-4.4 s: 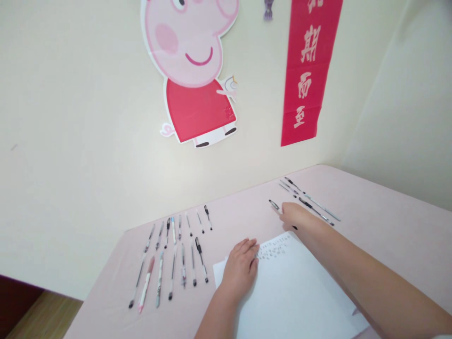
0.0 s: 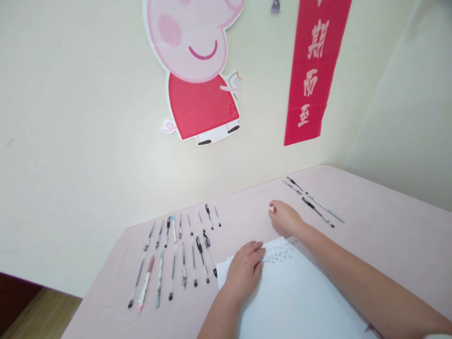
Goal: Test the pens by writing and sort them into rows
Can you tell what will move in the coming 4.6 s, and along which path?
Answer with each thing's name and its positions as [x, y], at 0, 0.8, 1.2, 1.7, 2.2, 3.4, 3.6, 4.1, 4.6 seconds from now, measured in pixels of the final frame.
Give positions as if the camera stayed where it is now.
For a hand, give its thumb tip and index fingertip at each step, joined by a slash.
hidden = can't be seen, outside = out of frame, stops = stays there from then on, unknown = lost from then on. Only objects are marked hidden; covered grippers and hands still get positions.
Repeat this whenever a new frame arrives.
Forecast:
black-capped clear pen: [318, 212] [312, 207] [250, 225] [220, 249] stops
grey patterned pen: [292, 187] [292, 187] [292, 187] [292, 187] [292, 187] [291, 188] [289, 190] [248, 220] [225, 239]
left hand: [261, 264]/[269, 251] [265, 268]/[272, 254] [270, 270]/[279, 257] [273, 276]/[276, 250] [273, 275]/[279, 254] [276, 276]/[281, 258] [276, 276]/[281, 258] [277, 277]/[280, 259] [272, 273]/[277, 257]
right hand: [271, 211]/[269, 206] [316, 212]/[312, 209] [250, 225]/[242, 220] [221, 252]/[217, 249] [223, 243]/[219, 236] [291, 196]/[290, 196] [293, 195]/[290, 197] [250, 223]/[246, 215] [230, 253]/[224, 234]

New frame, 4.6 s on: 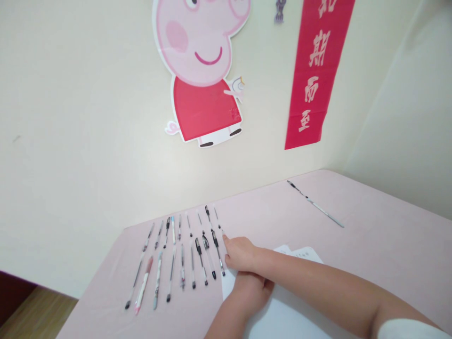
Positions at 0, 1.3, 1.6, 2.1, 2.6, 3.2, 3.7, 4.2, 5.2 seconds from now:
black-capped clear pen: [297, 189] [296, 190] [285, 194] [246, 208] [221, 211] stops
pale blue-grey pen: [326, 213] [326, 213] [326, 213] [326, 213] [326, 213] [326, 213] [319, 212] [245, 237] [239, 248]
white paper sheets with writing: [293, 309] [293, 309] [293, 309] [293, 309] [293, 309] [293, 309] [293, 309] [293, 309] [293, 325]
left hand: [271, 277]/[277, 261] [276, 280]/[280, 261] [276, 281]/[280, 262] [276, 281]/[280, 262] [274, 280]/[279, 276] [276, 281]/[280, 261] [275, 281]/[280, 261] [276, 281]/[279, 265] [273, 276]/[279, 272]
right hand: [229, 255]/[223, 236] [297, 199]/[298, 201] [294, 199]/[292, 201] [250, 214]/[246, 208] [224, 221]/[223, 219] [270, 206]/[269, 201] [319, 215]/[318, 213] [243, 235]/[233, 223] [261, 241]/[257, 243]

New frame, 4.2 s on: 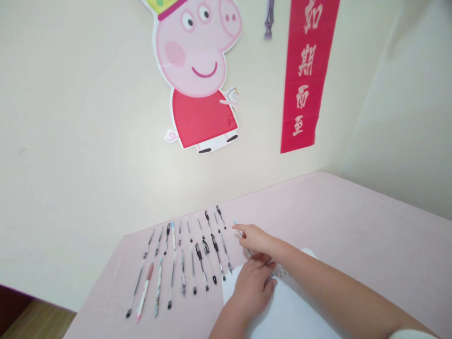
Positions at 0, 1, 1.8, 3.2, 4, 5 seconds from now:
pale blue-grey pen: [243, 240] [237, 250] [237, 250] [237, 250] [238, 248] [258, 272]
white paper sheets with writing: [291, 306] [291, 326] [294, 333] [283, 313] stops
left hand: [275, 283]/[278, 267] [272, 279]/[279, 274] [244, 262]/[248, 255] [225, 253]/[231, 242] [226, 254]/[231, 242] [243, 240]/[245, 241]
right hand: [243, 239]/[233, 227] [261, 244]/[257, 246] [269, 266]/[264, 261] [241, 252]/[242, 251] [235, 249]/[238, 251] [250, 233]/[248, 243]

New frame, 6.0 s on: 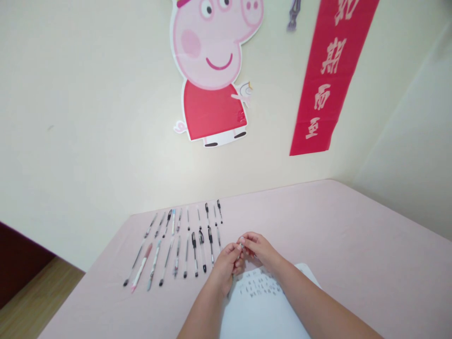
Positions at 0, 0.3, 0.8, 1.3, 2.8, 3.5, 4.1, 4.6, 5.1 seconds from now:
left hand: [243, 245]/[241, 253] [244, 245]/[240, 252] [246, 247]/[246, 250] [246, 250]/[247, 243] [244, 244]/[242, 250] [245, 245]/[243, 251] [245, 245]/[243, 251] [244, 244]/[243, 251] [243, 242]/[244, 247]
right hand: [239, 239]/[240, 245] [240, 239]/[241, 245] [243, 234]/[242, 239] [251, 228]/[249, 228] [240, 236]/[239, 241] [240, 237]/[244, 243] [239, 238]/[243, 242] [240, 237]/[245, 242] [242, 233]/[240, 237]

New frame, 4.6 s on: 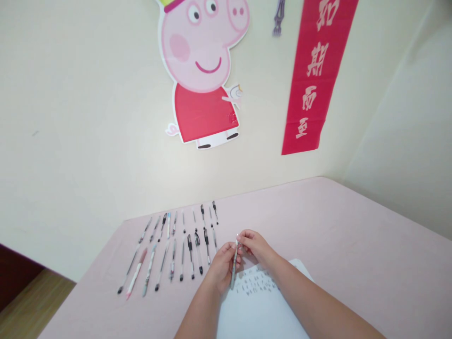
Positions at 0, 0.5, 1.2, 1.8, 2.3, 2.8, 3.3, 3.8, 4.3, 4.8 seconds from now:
pale blue-grey pen: [234, 264] [234, 260] [233, 258] [233, 258] [235, 257] [237, 257] [235, 256] [241, 257] [241, 261] [244, 249]
thin black ink refill: hidden hidden hidden hidden hidden [255, 221] [253, 229] [250, 241] [249, 243] [244, 239]
left hand: [239, 244]/[238, 250] [239, 241]/[239, 246] [242, 244]/[241, 247] [240, 242]/[240, 244] [241, 242]/[242, 246] [247, 247]/[247, 250] [241, 243]/[242, 245] [239, 240]/[234, 237] [239, 246]/[240, 245] [239, 248]/[238, 238]
right hand: [235, 236]/[240, 242] [237, 233]/[236, 237] [238, 232]/[236, 235] [240, 230]/[243, 232] [237, 233]/[238, 237] [258, 210]/[257, 214] [252, 215]/[253, 220] [246, 226]/[247, 230] [244, 228]/[241, 230] [246, 237]/[244, 242]

